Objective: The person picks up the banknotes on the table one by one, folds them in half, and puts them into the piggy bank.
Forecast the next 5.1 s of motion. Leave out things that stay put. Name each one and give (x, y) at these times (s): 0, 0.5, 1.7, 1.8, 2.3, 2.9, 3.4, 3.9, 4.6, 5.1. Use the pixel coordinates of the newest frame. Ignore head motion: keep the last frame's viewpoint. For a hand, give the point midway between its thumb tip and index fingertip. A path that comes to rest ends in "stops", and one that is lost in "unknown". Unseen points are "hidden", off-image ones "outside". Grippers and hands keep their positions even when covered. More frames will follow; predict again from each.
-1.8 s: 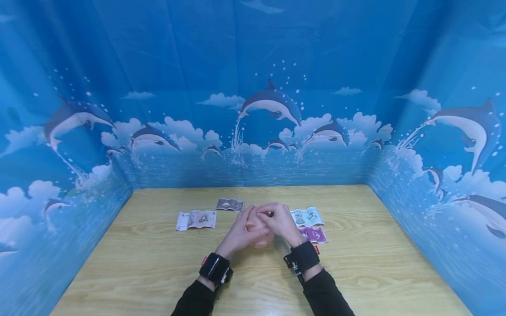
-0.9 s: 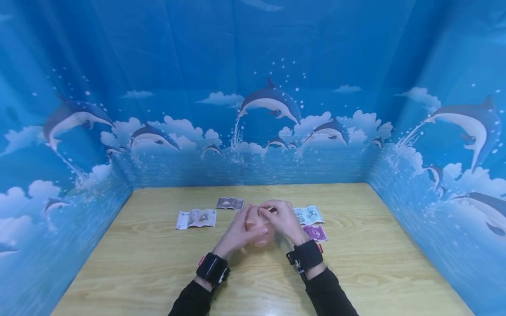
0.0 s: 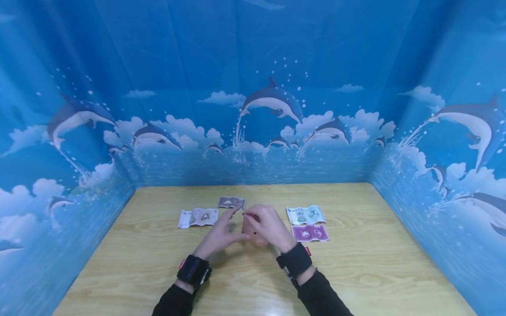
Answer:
pale pinkish-brown banknote: (198, 218) (198, 218) (198, 218) (198, 218) (198, 217) (198, 218) (203, 222) (202, 223) (204, 230) (204, 232)
left hand: (244, 220) (222, 217) (204, 219) (203, 220) (204, 223) (206, 225) (202, 223) (204, 228) (202, 229) (196, 223)
right hand: (243, 216) (230, 224) (216, 239) (216, 239) (220, 242) (221, 241) (222, 246) (222, 249) (219, 251) (217, 253)

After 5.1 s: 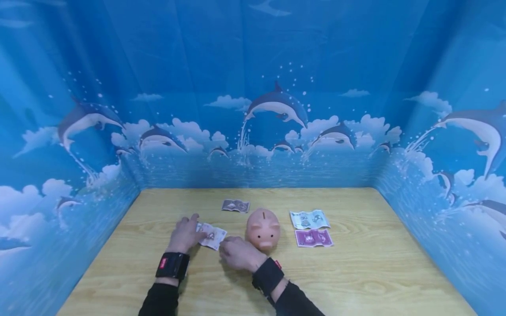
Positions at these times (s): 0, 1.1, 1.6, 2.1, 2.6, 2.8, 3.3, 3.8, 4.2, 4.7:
pale pinkish-brown banknote: (208, 234) (211, 229) (210, 225) (211, 223) (211, 221) (211, 221) (212, 217) (219, 208) stops
left hand: (200, 225) (198, 216) (201, 210) (203, 208) (203, 207) (204, 207) (204, 201) (199, 195) (215, 200) (221, 204)
right hand: (220, 256) (219, 246) (225, 229) (223, 220) (222, 222) (222, 223) (223, 220) (227, 214) stops

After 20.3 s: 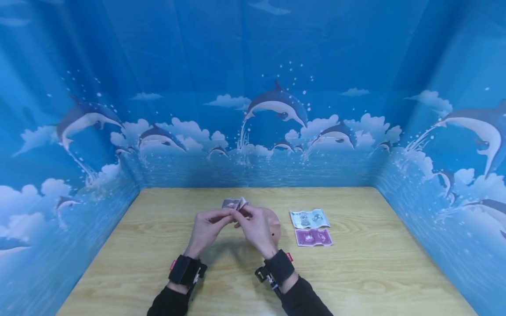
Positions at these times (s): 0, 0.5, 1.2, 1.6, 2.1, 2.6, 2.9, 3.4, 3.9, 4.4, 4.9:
pale pinkish-brown banknote: (240, 205) (240, 204) (246, 208) (257, 208) (265, 205) (277, 201) (279, 201) (278, 202) (274, 202) (269, 203) (267, 205)
left hand: (232, 214) (233, 215) (239, 217) (238, 217) (239, 215) (248, 214) (251, 213) (258, 213) (265, 218) stops
right hand: (229, 210) (231, 210) (237, 214) (249, 215) (256, 212) (269, 206) (271, 205) (270, 207) (267, 208) (263, 209) (263, 213)

